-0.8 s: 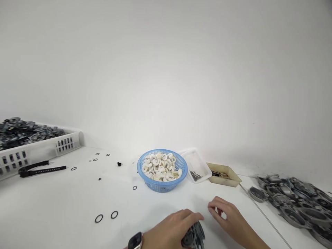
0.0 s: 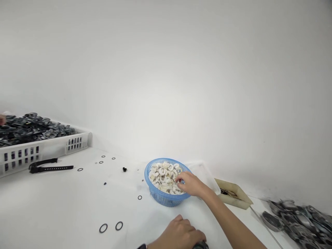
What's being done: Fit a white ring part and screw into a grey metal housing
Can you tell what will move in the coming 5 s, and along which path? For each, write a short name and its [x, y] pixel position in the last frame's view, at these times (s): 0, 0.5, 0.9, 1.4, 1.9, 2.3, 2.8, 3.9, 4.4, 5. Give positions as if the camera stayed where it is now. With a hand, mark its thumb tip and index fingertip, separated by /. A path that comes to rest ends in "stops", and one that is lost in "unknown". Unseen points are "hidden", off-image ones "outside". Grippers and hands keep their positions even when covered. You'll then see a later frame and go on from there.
grey metal housing: [200, 246] outside outside outside outside outside outside outside outside outside
white plastic ring part: hidden [169, 177] [186, 195] [209, 234] [205, 231] [203, 248] outside stops
small metal screw pin: hidden hidden hidden hidden hidden hidden hidden hidden [205, 182] [216, 244]
left hand: outside/[201, 240] outside/[203, 243] outside/[205, 245] outside/[204, 237] [211, 236]/[198, 223] outside/[206, 244] outside/[207, 248] outside/[205, 244] outside/[204, 246] outside/[205, 248]
right hand: [176, 182]/[176, 181] [166, 179]/[167, 176] [187, 195]/[185, 191] [215, 243]/[214, 230] [207, 242]/[203, 223] [223, 210]/[218, 203] [212, 196]/[209, 192] [198, 189]/[199, 184] [200, 181]/[201, 180] [215, 235]/[216, 233]

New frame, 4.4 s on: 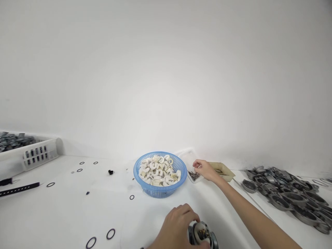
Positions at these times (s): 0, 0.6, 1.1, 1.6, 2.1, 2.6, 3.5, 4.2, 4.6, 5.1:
small metal screw pin: [195, 167] [210, 222] [210, 222] hidden hidden hidden hidden hidden hidden hidden
left hand: outside/[200, 226] [199, 238]/[201, 228] [200, 237]/[201, 229] [202, 236]/[202, 227] [201, 237]/[203, 227] [198, 238]/[203, 227] [199, 246]/[205, 228] stops
right hand: [190, 167]/[191, 166] [209, 214]/[209, 212] [211, 218]/[208, 213] [211, 219]/[206, 213] [217, 239]/[203, 215] [220, 241]/[203, 216] [218, 243]/[202, 220] [219, 242]/[203, 219] stops

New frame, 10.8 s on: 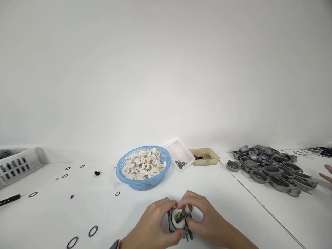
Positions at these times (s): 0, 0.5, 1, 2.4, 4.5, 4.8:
grey metal housing: [181, 223] [180, 223] [180, 223] [180, 223] [318, 204] [316, 206]
white plastic ring part: [178, 218] [178, 218] [178, 218] [178, 218] [318, 197] [316, 200]
right hand: [193, 222]/[178, 213] [192, 222]/[178, 213] [193, 223]/[179, 214] [194, 223]/[178, 212] [311, 195]/[306, 185] [302, 193]/[305, 178]

